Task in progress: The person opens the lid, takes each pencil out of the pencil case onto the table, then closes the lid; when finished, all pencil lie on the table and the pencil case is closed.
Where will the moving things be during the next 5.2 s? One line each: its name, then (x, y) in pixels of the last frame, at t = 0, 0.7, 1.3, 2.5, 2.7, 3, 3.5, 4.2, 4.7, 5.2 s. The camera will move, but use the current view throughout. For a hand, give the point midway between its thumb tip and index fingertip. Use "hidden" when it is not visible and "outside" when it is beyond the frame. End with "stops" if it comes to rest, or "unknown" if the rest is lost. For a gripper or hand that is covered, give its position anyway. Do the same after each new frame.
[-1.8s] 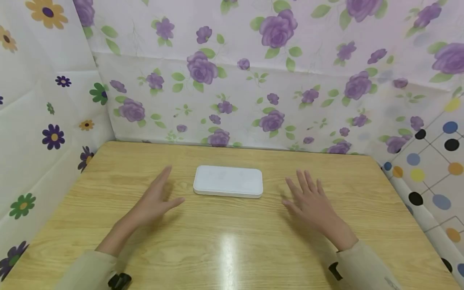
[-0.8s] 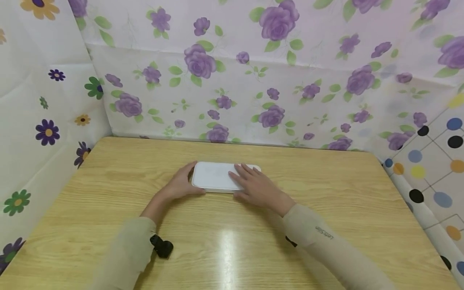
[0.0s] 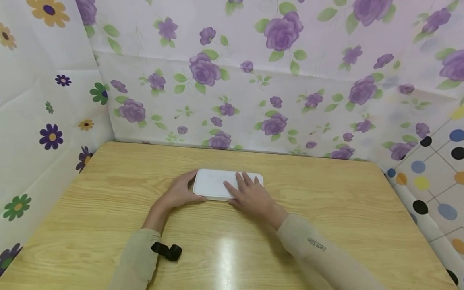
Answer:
white pencil case lid: (228, 184) (228, 183) (228, 183) (227, 171) (229, 167) (231, 162) (232, 158) stops
right hand: (225, 191) (224, 190) (225, 191) (248, 172) (253, 165) (258, 156) stops

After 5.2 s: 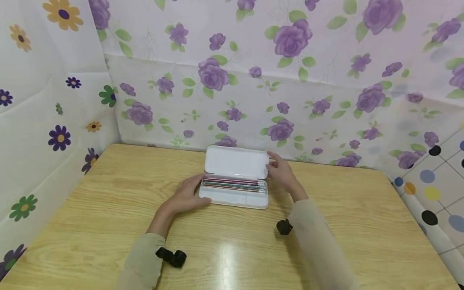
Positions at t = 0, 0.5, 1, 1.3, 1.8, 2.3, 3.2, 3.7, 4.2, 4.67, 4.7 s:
green striped pencil: hidden hidden hidden hidden (233, 183) (233, 179) (252, 155) (270, 157) (279, 168) (279, 178) (279, 178)
right hand: (264, 158) (264, 165) (247, 181) (242, 184) (241, 186) (241, 182) (251, 164) (266, 163) (276, 172) (276, 180) (276, 180)

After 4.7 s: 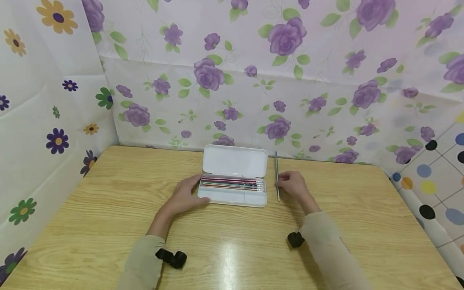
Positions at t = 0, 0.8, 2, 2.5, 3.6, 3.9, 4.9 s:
red striped pencil: hidden hidden hidden (231, 180) (231, 176) (232, 170) (272, 153)
right hand: (274, 179) (272, 180) (250, 173) (236, 180) (235, 178) (235, 173) (268, 159)

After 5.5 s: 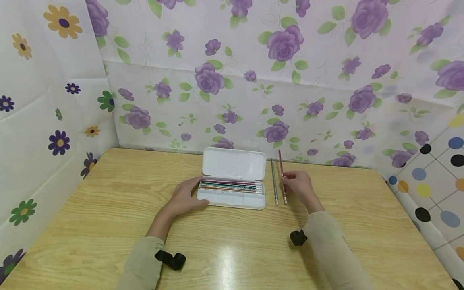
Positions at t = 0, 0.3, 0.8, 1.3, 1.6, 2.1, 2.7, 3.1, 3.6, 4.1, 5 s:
red striped pencil: hidden hidden hidden hidden hidden hidden hidden (230, 183) (230, 180) (237, 165) (284, 166)
right hand: (279, 176) (277, 180) (276, 182) (277, 180) (274, 174) (249, 177) (234, 182) (233, 183) (234, 183) (240, 170) (279, 166)

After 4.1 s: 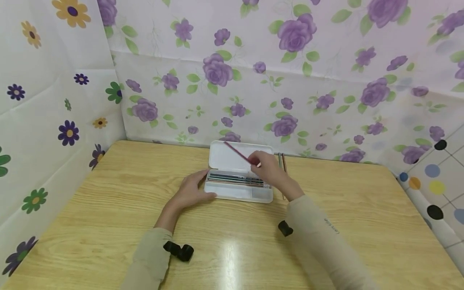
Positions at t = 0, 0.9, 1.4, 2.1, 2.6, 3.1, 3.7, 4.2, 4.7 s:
red striped pencil: (245, 158) (292, 160) (295, 175) (292, 177) stops
right hand: (247, 164) (287, 161) (290, 174) (288, 175) (289, 174) (280, 164) (249, 178) (244, 181) (244, 182)

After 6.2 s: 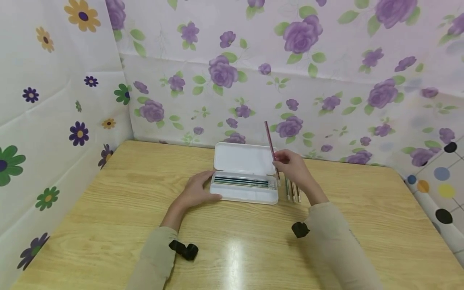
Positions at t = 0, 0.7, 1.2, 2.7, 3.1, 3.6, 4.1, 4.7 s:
red striped pencil: (273, 152) (299, 167) (304, 178) stops
right hand: (270, 159) (294, 170) (299, 179) (298, 175) (283, 172) (260, 181) (248, 185) (245, 187)

